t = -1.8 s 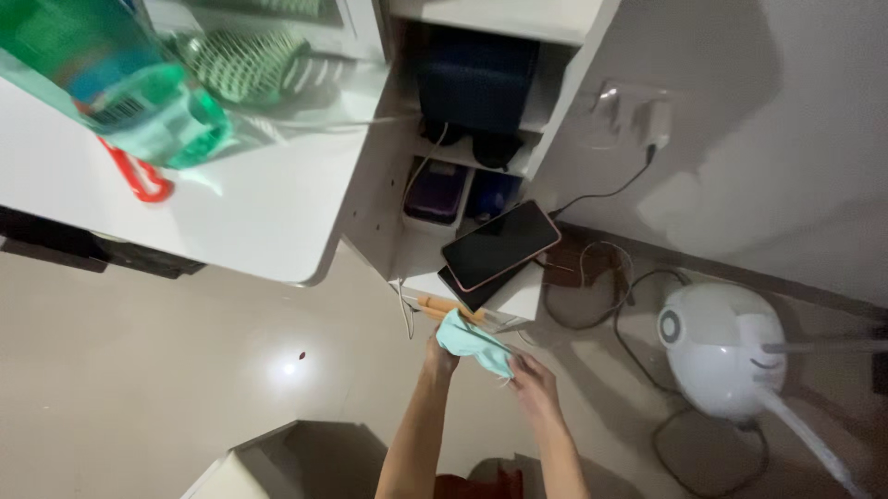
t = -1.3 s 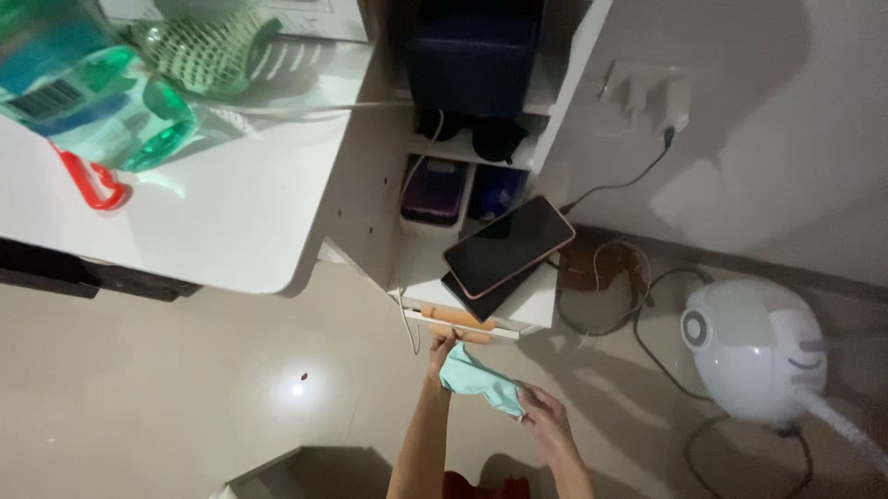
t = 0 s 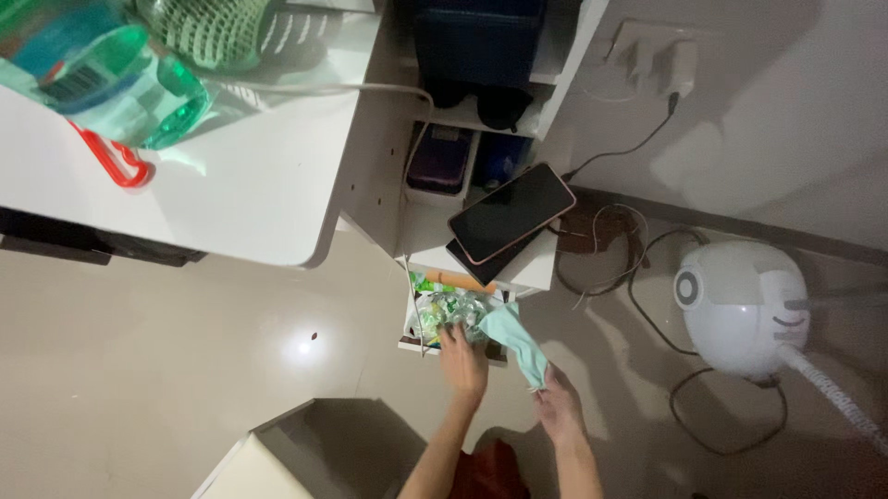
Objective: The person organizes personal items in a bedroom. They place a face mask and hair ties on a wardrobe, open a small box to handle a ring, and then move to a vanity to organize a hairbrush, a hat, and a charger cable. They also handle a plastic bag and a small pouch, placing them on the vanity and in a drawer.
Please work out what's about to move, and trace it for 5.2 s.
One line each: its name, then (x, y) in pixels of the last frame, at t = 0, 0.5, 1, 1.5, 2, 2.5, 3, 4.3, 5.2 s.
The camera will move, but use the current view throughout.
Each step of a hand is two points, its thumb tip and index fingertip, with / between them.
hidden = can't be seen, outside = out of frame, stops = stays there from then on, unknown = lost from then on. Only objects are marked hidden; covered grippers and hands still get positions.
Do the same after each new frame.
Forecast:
mint green face mask: (516, 341) (538, 356) (482, 319) (465, 317) (468, 320) hidden hidden hidden hidden
small white drawer with wooden handle: (452, 327) (452, 327) (452, 327) (452, 327) (449, 326) (448, 292) (417, 280) hidden hidden
clear plastic bag with green and yellow print: (454, 310) (425, 326) (399, 388) (417, 394) (416, 385) (407, 389) (375, 393) outside outside
left hand: (475, 348)/(456, 324) (410, 339)/(411, 341) (381, 397)/(385, 389) (399, 397)/(406, 395) (395, 392)/(404, 390) (387, 392)/(397, 388) (326, 379)/(349, 363) outside outside
right hand: (551, 370)/(541, 365) (561, 384)/(550, 377) (498, 351)/(497, 344) (476, 341)/(478, 335) (453, 357)/(447, 353) (442, 306)/(444, 291) (425, 381)/(433, 348) outside outside

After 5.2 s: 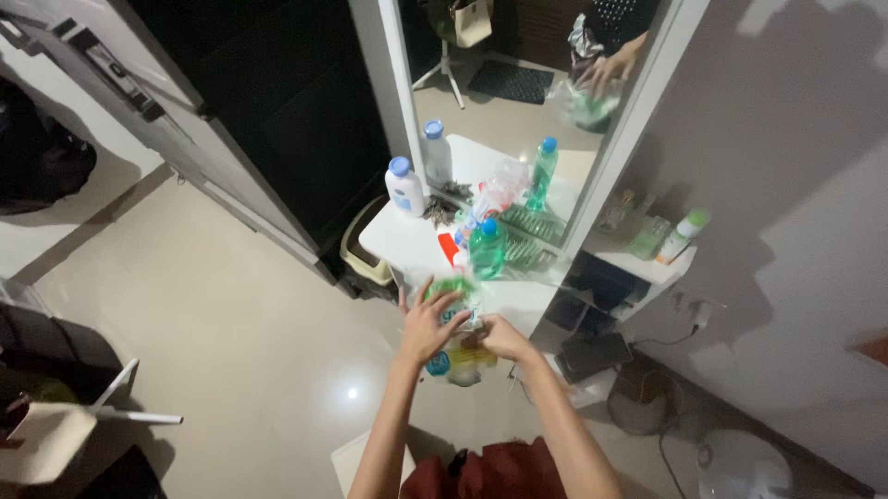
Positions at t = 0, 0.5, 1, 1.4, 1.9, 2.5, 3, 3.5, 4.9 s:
clear plastic bag with green and yellow print: (458, 333) (468, 312) (431, 262) (435, 247) (455, 243) hidden hidden hidden hidden
left hand: (465, 317)/(455, 298) (462, 328)/(448, 307) (423, 275)/(412, 278) (427, 247)/(415, 237) (461, 267)/(436, 259) outside outside outside unknown
right hand: (476, 346)/(464, 336) (468, 303)/(472, 292) (432, 271)/(451, 255) (415, 284)/(414, 269) (480, 321)/(478, 319) outside outside outside unknown

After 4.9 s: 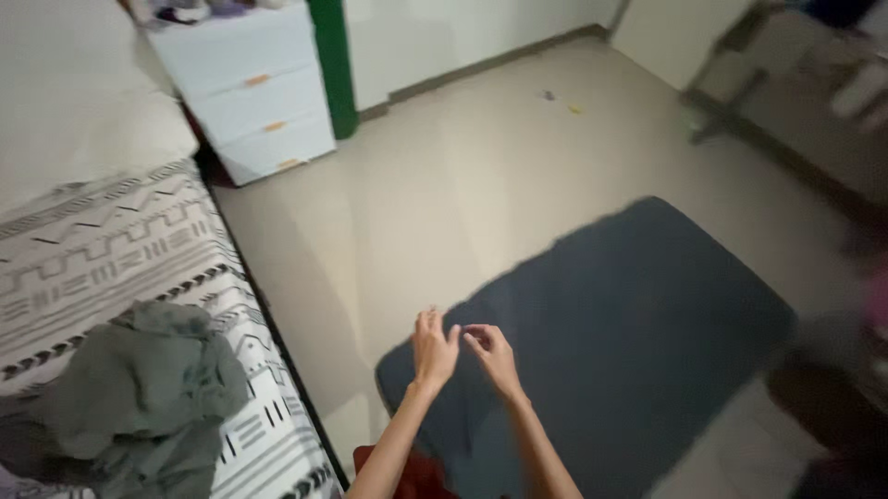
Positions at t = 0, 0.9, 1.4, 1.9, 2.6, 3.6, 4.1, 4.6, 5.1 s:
left hand: (455, 327)/(442, 311) (526, 230)/(521, 201) (642, 214)/(641, 190) (726, 249)/(746, 227) (779, 260)/(791, 240) (887, 272)/outside (887, 247)/(877, 241) (829, 215)/(814, 191) (866, 172)/(852, 172)
right hand: (466, 338)/(467, 329) (540, 240)/(557, 233) (641, 216)/(666, 215) (752, 260)/(773, 264) (797, 271)/(817, 271) outside outside outside outside

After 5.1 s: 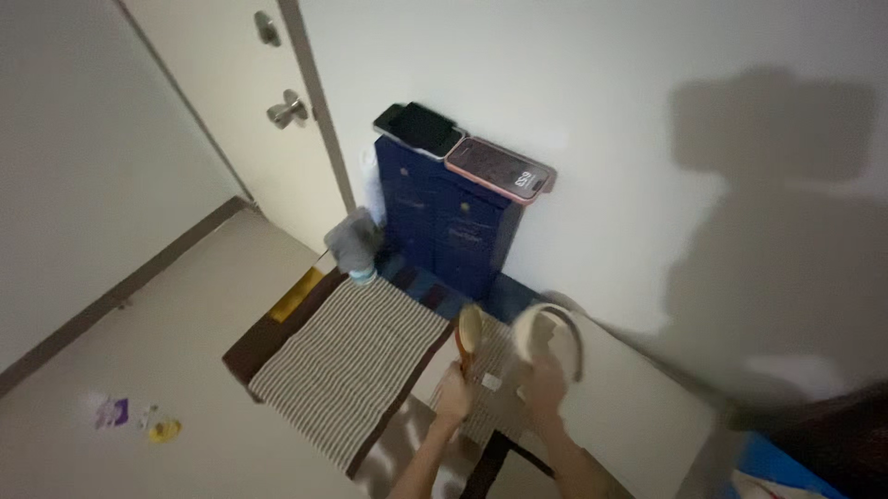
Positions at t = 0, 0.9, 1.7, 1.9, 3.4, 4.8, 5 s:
wooden hairbrush: (468, 344) (293, 378) outside outside hidden hidden hidden
cream padded headband: (547, 337) (337, 364) (123, 495) outside hidden hidden hidden
left hand: (470, 371)/(463, 370) (296, 385)/(306, 384) outside outside unknown
right hand: (528, 361)/(533, 352) (329, 387)/(334, 380) outside outside unknown

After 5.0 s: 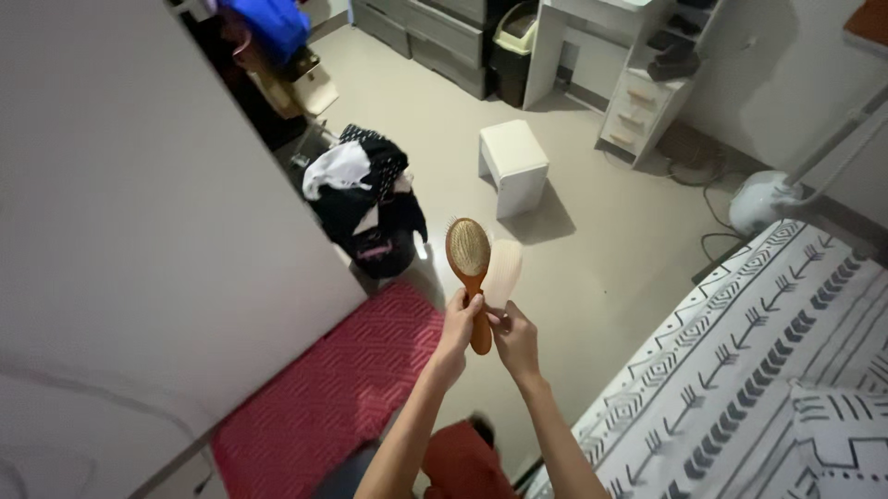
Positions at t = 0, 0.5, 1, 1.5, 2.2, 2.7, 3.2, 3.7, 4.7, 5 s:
wooden hairbrush: (470, 276) (472, 171) (474, 71) (509, 26) (583, 17) (598, 9) (600, 3) (601, 7) (562, 5) (543, 1)
cream padded headband: (504, 274) (497, 177) (495, 83) (528, 44) (616, 3) outside outside outside outside outside
left hand: (477, 298)/(482, 299) (477, 198)/(484, 200) (479, 100)/(483, 104) (512, 60)/(518, 64) (591, 45)/(589, 46) (607, 35)/(602, 35) (609, 27)/(604, 28) (609, 30)/(605, 31) (571, 29)/(566, 32) (552, 25)/(547, 29)
right hand: (491, 314)/(495, 313) (492, 210)/(492, 203) (489, 110)/(491, 109) (519, 69)/(523, 68) (611, 25)/(616, 24) outside outside outside outside outside

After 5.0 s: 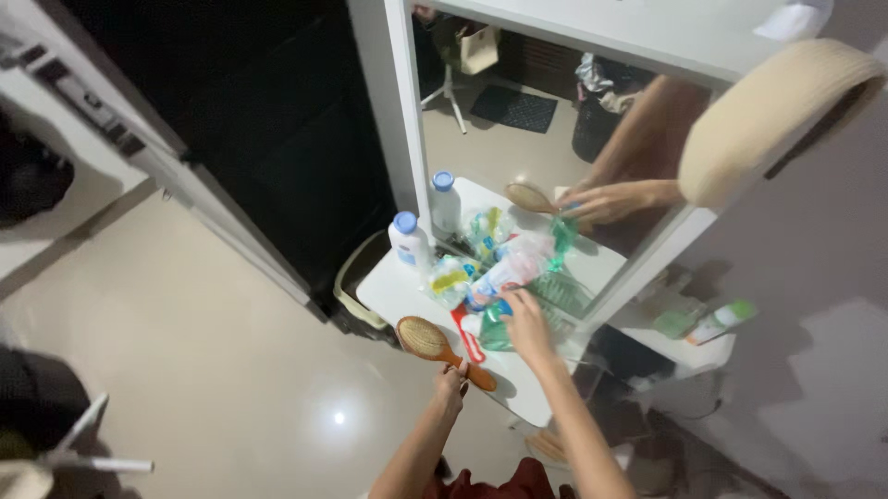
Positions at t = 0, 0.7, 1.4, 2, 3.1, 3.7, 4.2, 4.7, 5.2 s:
clear plastic bag with green and yellow print: (450, 281) (450, 281) (450, 281) (450, 281) (450, 283) (477, 306) (455, 363) (466, 388) (445, 401)
wooden hairbrush: (440, 351) (445, 325) (432, 329) stops
green bottle with blue cap: (497, 327) (450, 226) (394, 174) (418, 231) (426, 235) stops
left hand: (468, 356)/(461, 358) (455, 327)/(451, 336) (412, 245)/(397, 224) (407, 246)/(398, 223) (449, 290)/(462, 292) (473, 313)/(484, 281) (448, 343)/(465, 346) (461, 377)/(477, 375) (469, 357)/(485, 356)
right hand: (506, 319)/(497, 297) (475, 209)/(455, 192) (405, 152)/(389, 141) (415, 217)/(403, 210) (463, 308)/(461, 292) (474, 315)/(492, 309) (456, 383)/(463, 378) (473, 407)/(478, 392) (462, 422)/(460, 405)

